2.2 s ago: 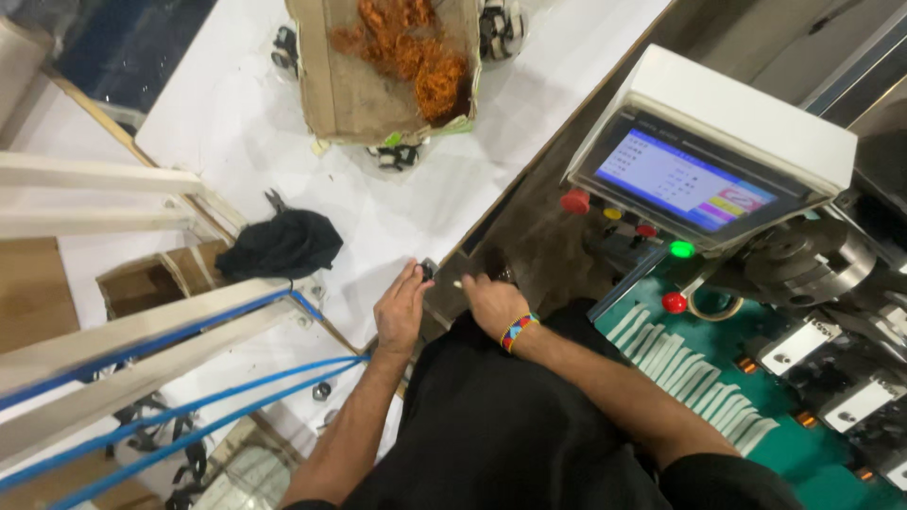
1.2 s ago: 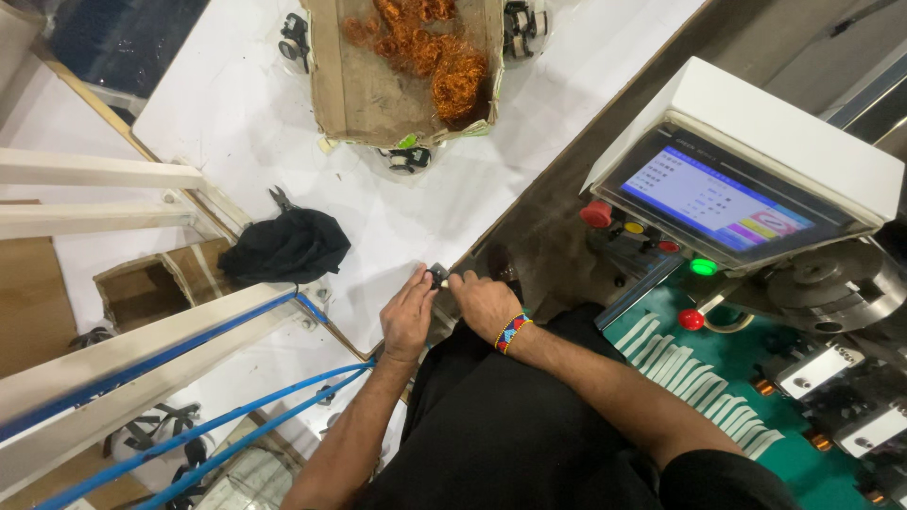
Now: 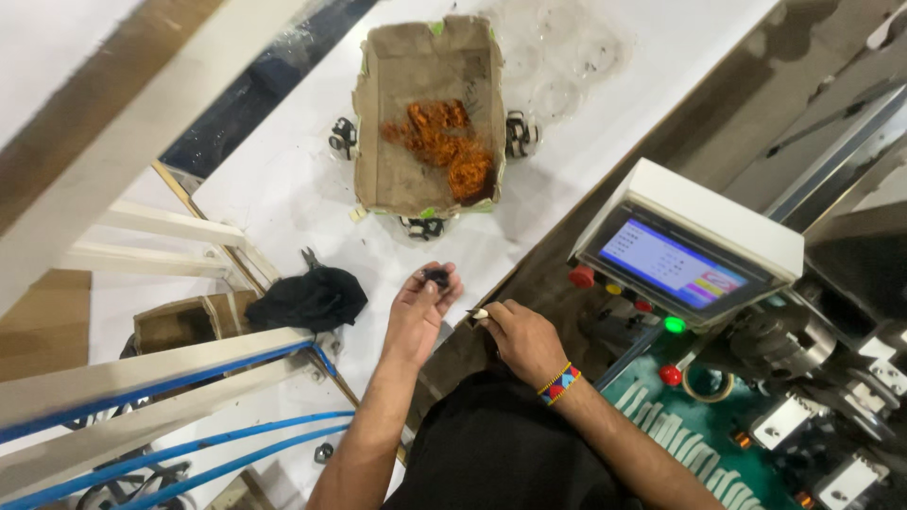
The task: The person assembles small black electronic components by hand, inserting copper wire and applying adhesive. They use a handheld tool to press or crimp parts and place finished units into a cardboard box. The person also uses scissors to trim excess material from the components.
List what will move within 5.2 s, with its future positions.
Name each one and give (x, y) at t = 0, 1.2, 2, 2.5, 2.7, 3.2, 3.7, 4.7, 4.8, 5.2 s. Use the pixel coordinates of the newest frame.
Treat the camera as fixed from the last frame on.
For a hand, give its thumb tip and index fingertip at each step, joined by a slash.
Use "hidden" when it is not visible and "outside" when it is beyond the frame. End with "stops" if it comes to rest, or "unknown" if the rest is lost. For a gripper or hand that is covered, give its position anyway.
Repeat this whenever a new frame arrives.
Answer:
small black bobbin: (438, 279) (414, 204) (408, 163) (389, 154) (395, 157) (412, 169) (410, 170) (377, 158) (383, 160) (364, 233)
green-handled cutter with taped tip: (480, 315) (476, 205) (415, 179) (447, 148) (420, 179) (423, 188) (422, 190) (462, 173) (465, 171) (468, 283)
left hand: (429, 285)/(435, 268) (395, 207)/(408, 184) (388, 168)/(407, 142) (370, 160)/(389, 135) (375, 164)/(394, 141) (391, 175)/(413, 153) (389, 180)/(409, 156) (368, 158)/(372, 137) (374, 158)/(369, 145) (349, 222)/(353, 213)
right hand: (482, 323)/(489, 316) (455, 205)/(467, 222) (407, 185)/(423, 172) (433, 163)/(452, 166) (420, 181)/(432, 177) (415, 191)/(428, 183) (417, 195)/(433, 188) (451, 186)/(474, 157) (453, 196)/(473, 174) (456, 294)/(461, 285)

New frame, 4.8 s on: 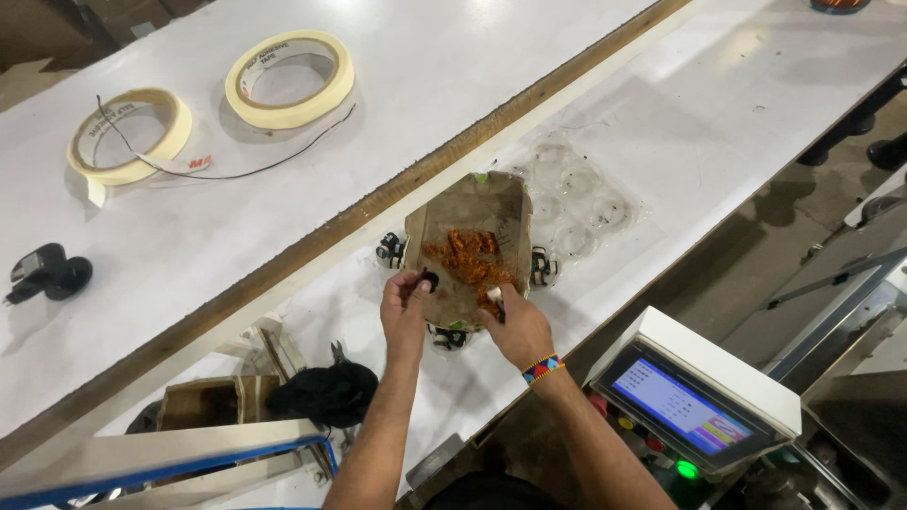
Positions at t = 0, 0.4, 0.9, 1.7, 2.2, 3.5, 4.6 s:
small black bobbin: (428, 280) (397, 340) hidden hidden (495, 433) hidden hidden
green-handled cutter with taped tip: (496, 299) (485, 399) (430, 404) (492, 406) (391, 386) stops
black cloth: (326, 394) (326, 394) (313, 398) (345, 369) (365, 384) hidden hidden
left hand: (421, 278)/(419, 267) (387, 328)/(391, 320) (348, 380)/(334, 365) (369, 367)/(344, 352) (495, 447)/(483, 408) outside outside
right hand: (483, 318)/(501, 301) (472, 410)/(478, 402) (432, 417)/(420, 394) (486, 419)/(486, 388) (502, 403)/(474, 415) outside outside

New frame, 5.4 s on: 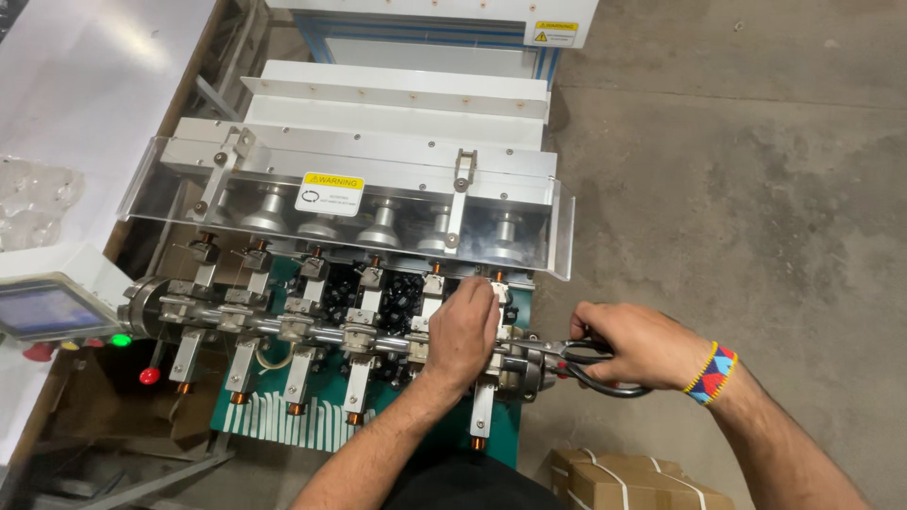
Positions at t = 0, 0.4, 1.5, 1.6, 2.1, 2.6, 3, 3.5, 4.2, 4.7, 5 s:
black-handled scissors: (570, 354) (624, 378) (471, 359) (491, 380) (480, 368) (391, 327) (439, 394) (358, 316) (377, 372) (300, 307) (264, 311)
left hand: (495, 303)/(490, 297) (522, 317)/(516, 313) (422, 284)/(418, 283) (430, 296)/(426, 295) (421, 295)/(412, 291) (359, 277)/(352, 278) (385, 298)/(382, 298) (303, 273)/(294, 279) (328, 284)/(325, 287) (245, 257)/(242, 262) (229, 252)/(226, 252)
right hand: (581, 371)/(584, 336) (636, 395)/(636, 362) (489, 378)/(490, 342) (509, 402)/(504, 362) (492, 397)/(496, 348) (409, 347)/(415, 313) (456, 413)/(450, 375) (364, 350)/(388, 304) (386, 394)/(385, 356) (307, 341)/(324, 298) (277, 331)/(283, 295)

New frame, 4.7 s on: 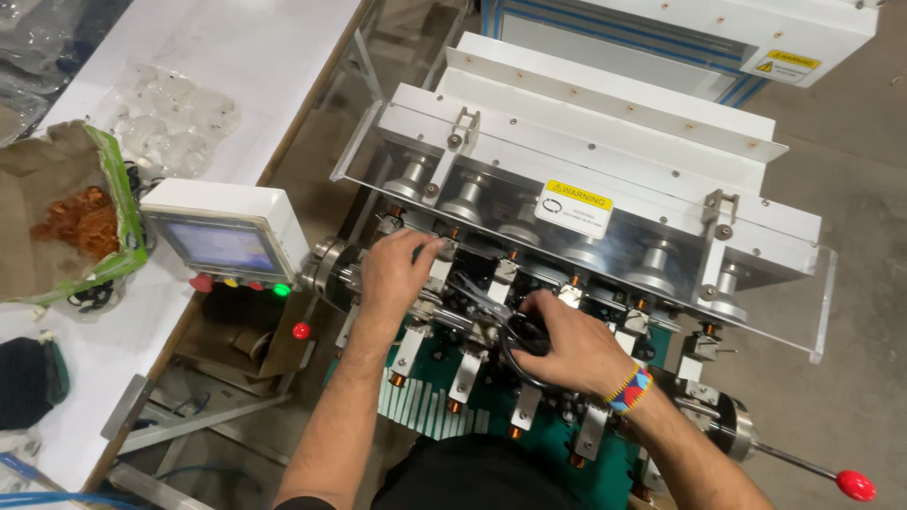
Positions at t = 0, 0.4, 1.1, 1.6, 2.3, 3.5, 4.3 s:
black-handled scissors: (506, 317) (457, 307) (458, 335) (404, 291) (546, 482) hidden hidden
copper-wound black bobbin: (642, 493) (642, 493) (642, 493) (642, 493) (642, 493) (642, 493) outside
copper-wound black bobbin: (578, 460) (578, 460) (578, 460) (578, 460) (578, 460) (570, 468) (566, 436)
left hand: (449, 248)/(439, 251) (432, 238)/(427, 237) (423, 253)/(417, 253) (371, 217)/(367, 216) (404, 249)/(403, 248) (602, 477)/(583, 484) (556, 499)/(556, 492)
right hand: (516, 357)/(529, 312) (471, 333)/(476, 296) (463, 372)/(477, 326) (413, 320)/(425, 284) (534, 481)/(551, 474) outside (644, 496)/(621, 503)

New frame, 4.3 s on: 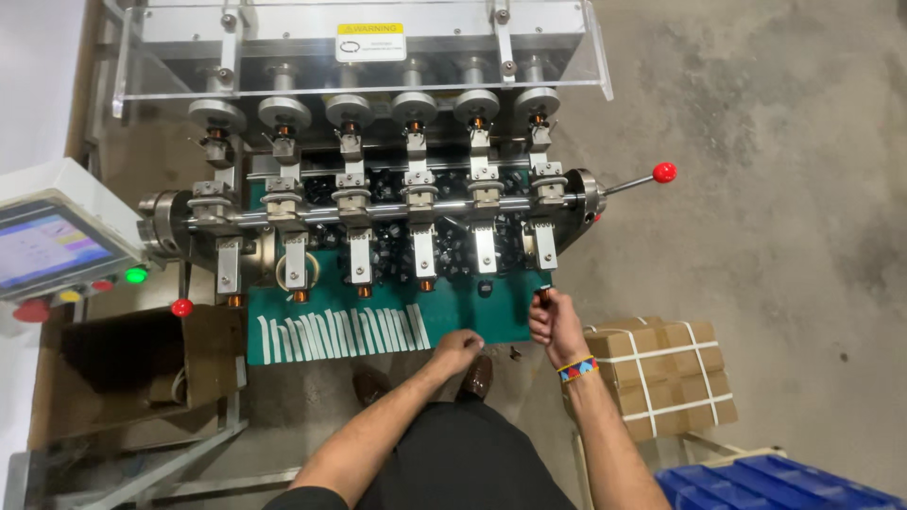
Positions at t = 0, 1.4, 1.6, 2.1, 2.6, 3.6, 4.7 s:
copper-wound black bobbin: (544, 296) (500, 337) (494, 337) (398, 322) (384, 354) (421, 321) (354, 346)
white tape strip: (421, 326) (421, 326) (421, 326) (421, 326) (421, 326) (421, 326) (382, 381)
left hand: (492, 333)/(491, 330) (490, 342)/(492, 325) (484, 346)/(484, 326) (399, 336)/(398, 309) (391, 371)/(397, 347) (423, 333)/(414, 312) (365, 368)/(356, 325)
right hand: (550, 285)/(536, 301) (543, 327)/(525, 319) (513, 315)/(471, 311) (461, 371)/(451, 388) (405, 365)/(408, 376) (430, 351)/(438, 363) (370, 360)/(370, 344)

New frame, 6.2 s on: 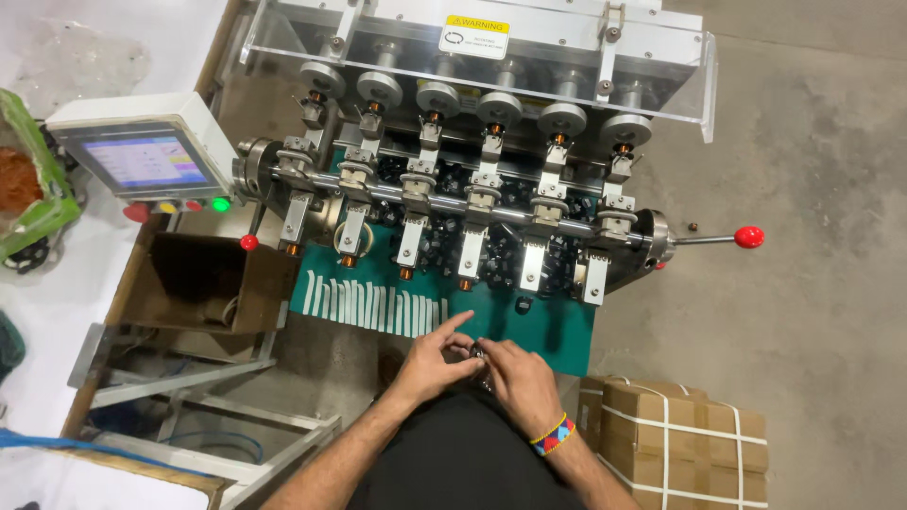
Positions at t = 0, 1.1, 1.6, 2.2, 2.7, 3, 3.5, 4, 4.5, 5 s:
copper-wound black bobbin: (478, 350) (553, 326) stops
copper-wound black bobbin: (465, 285) (460, 300) (405, 337) (441, 331) (478, 326) (438, 325) (376, 324) (403, 333) (419, 330) (468, 344)
white tape strip: (444, 312) (444, 312) (444, 312) (444, 312) (444, 312) (444, 312) (444, 312) (427, 379) (438, 337) (477, 333)
left hand: (476, 363)/(471, 313) (440, 343)/(441, 319) (407, 352)/(421, 328) (446, 349)/(452, 329) (473, 339)/(474, 318) (441, 334)/(437, 318) (391, 342)/(385, 315) (401, 350)/(415, 323) (422, 334)/(434, 324) (460, 360)/(468, 298)
right hand: (486, 363)/(484, 342) (468, 295)/(455, 314) (437, 335)/(423, 367) (464, 360)/(463, 369) (475, 370)/(475, 381) (451, 346)/(447, 351) (426, 318)/(427, 312) (419, 354)/(426, 338) (448, 349)/(446, 343) (482, 335)/(481, 320)

